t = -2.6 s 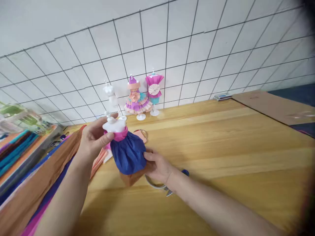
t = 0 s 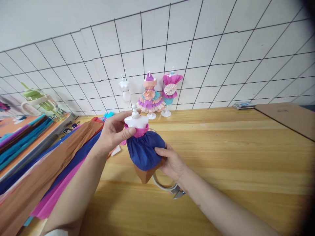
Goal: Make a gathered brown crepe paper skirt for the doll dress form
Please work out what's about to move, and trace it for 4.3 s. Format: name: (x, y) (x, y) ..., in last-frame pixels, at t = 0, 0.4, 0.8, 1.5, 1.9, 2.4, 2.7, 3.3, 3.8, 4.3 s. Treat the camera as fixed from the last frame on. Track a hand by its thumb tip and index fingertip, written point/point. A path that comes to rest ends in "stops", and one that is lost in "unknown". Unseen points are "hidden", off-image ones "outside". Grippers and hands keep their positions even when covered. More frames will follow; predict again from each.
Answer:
doll dress form with pink top and blue skirt: (144, 142) (143, 141) (142, 142) (142, 143) (143, 143) (141, 146) (139, 147) (143, 142) stops
left hand: (135, 130)/(137, 113) (135, 130)/(135, 111) (132, 131)/(133, 111) (134, 133)/(132, 113) (135, 134)/(133, 113) (129, 150)/(130, 113) (122, 152)/(121, 116) (118, 132)/(122, 113) (131, 169)/(137, 175) (130, 170)/(131, 173)
right hand: (154, 150)/(150, 142) (155, 146)/(150, 140) (163, 137)/(153, 138) (160, 161)/(160, 161) (159, 163)/(160, 160) (156, 167)/(158, 160) (156, 168)/(158, 162) (154, 168)/(157, 164) (151, 172)/(156, 172) (153, 173)/(160, 173)

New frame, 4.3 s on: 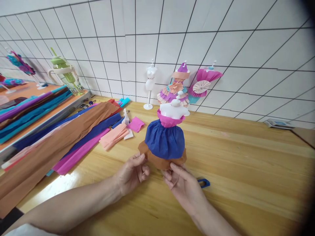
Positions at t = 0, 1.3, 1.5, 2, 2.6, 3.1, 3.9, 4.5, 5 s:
doll dress form with pink top and blue skirt: (166, 133) (165, 134) (164, 134) (187, 122) (182, 124) (180, 120) (178, 116) (181, 118) (179, 121)
gathered brown crepe paper skirt: (161, 162) (148, 163) (149, 160) (161, 150) (168, 152) (166, 148) (162, 146) (161, 151) (142, 161)
left hand: (147, 155)/(145, 158) (150, 162)/(149, 168) (145, 159)/(156, 178) (147, 134)/(148, 138) (167, 134)/(172, 132) (165, 137)/(160, 137) (158, 135)/(157, 136) (158, 143)/(158, 144) (136, 153)/(139, 151)
right hand: (170, 164)/(175, 166) (163, 121)/(169, 107) (169, 119)/(173, 107) (212, 108)/(203, 97) (200, 110)/(198, 102) (195, 103)/(198, 97) (191, 99)/(192, 95) (195, 98)/(193, 98) (188, 104)/(190, 97)

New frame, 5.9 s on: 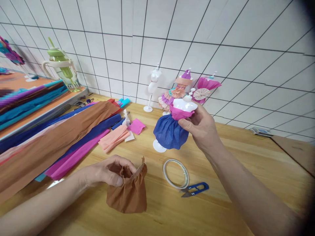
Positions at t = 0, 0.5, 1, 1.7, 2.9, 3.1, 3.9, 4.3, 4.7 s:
gathered brown crepe paper skirt: (128, 192) (139, 211) (148, 206) (168, 197) (168, 192) (173, 193) (178, 209) (185, 191) (183, 206)
left hand: (122, 186)/(137, 180) (131, 207)/(146, 199) (137, 188)/(149, 187) (148, 181)/(147, 180) (147, 175)/(141, 176) (146, 181)/(145, 174) (169, 185)/(168, 181) (167, 151)/(161, 147) (192, 190)/(184, 191)
right hand: (177, 120)/(180, 100) (197, 136)/(197, 130) (172, 161)/(154, 164) (179, 177)/(179, 179) (185, 179)/(186, 181) (187, 179)/(186, 181) (179, 189)/(179, 187) (185, 186)/(191, 186) (187, 188)/(196, 191)

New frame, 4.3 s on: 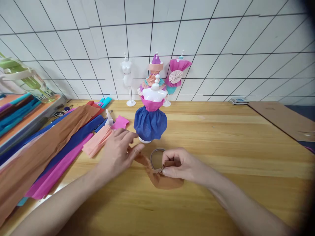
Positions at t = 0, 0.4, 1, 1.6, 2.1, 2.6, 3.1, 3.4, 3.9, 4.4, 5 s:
gathered brown crepe paper skirt: (161, 177) (159, 192) (158, 177) (154, 165) (154, 164) (151, 165) (152, 163) (156, 173) (155, 181) (163, 188) (154, 185)
left hand: (141, 144)/(138, 140) (165, 175)/(159, 178) (158, 158)/(153, 168) (147, 149)/(146, 155) (145, 148)/(144, 154) (143, 145)/(141, 152) (142, 145)/(141, 151) (154, 158)/(153, 164) (162, 170)/(161, 170) (167, 193)/(162, 172) (153, 170)/(156, 178)
right hand: (161, 172)/(169, 171) (163, 174)/(172, 174) (170, 162)/(166, 159) (172, 156)/(169, 156) (179, 142)/(177, 153) (169, 157)/(168, 163) (171, 152)/(176, 166) (178, 158)/(172, 150) (160, 161)/(164, 170) (160, 165)/(167, 172) (160, 161)/(167, 169)

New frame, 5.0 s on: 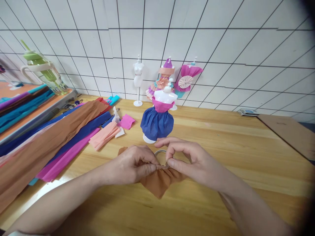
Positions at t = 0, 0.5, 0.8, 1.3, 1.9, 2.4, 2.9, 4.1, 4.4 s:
gathered brown crepe paper skirt: (158, 180) (162, 185) (160, 168) (163, 166) (162, 164) (164, 167) (164, 164) stops
left hand: (158, 167)/(160, 175) (156, 170)/(150, 181) (157, 153)/(152, 162) (158, 151)/(153, 160) (156, 151)/(155, 158) (158, 153)/(157, 159) stops
right hand: (166, 159)/(172, 167) (184, 166)/(163, 157) (201, 154)/(186, 153) (187, 172)/(186, 182) (179, 178)/(175, 182) (186, 168)/(186, 177) (183, 175)/(190, 162) (181, 168)/(180, 168) (182, 170)/(180, 170)

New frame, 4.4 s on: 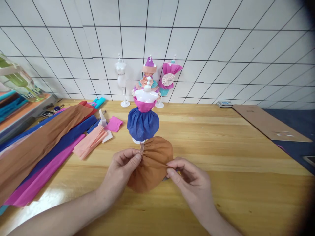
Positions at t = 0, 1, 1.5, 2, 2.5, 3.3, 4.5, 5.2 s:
gathered brown crepe paper skirt: (152, 165) (152, 169) (151, 170) (152, 174) (152, 174) (151, 202) (147, 169) (149, 189)
left hand: (144, 155)/(145, 161) (143, 154)/(143, 162) (145, 155)/(144, 161) (146, 159)/(143, 156) (154, 174)/(151, 152) (159, 221)/(178, 178) (135, 150)/(141, 149) (144, 169)/(144, 178)
right hand: (169, 168)/(168, 169) (181, 173)/(174, 163) (164, 178)/(160, 174) (170, 177)/(165, 176) (161, 175)/(152, 179) (165, 176)/(156, 181) (168, 156)/(169, 168) (153, 166)/(153, 162)

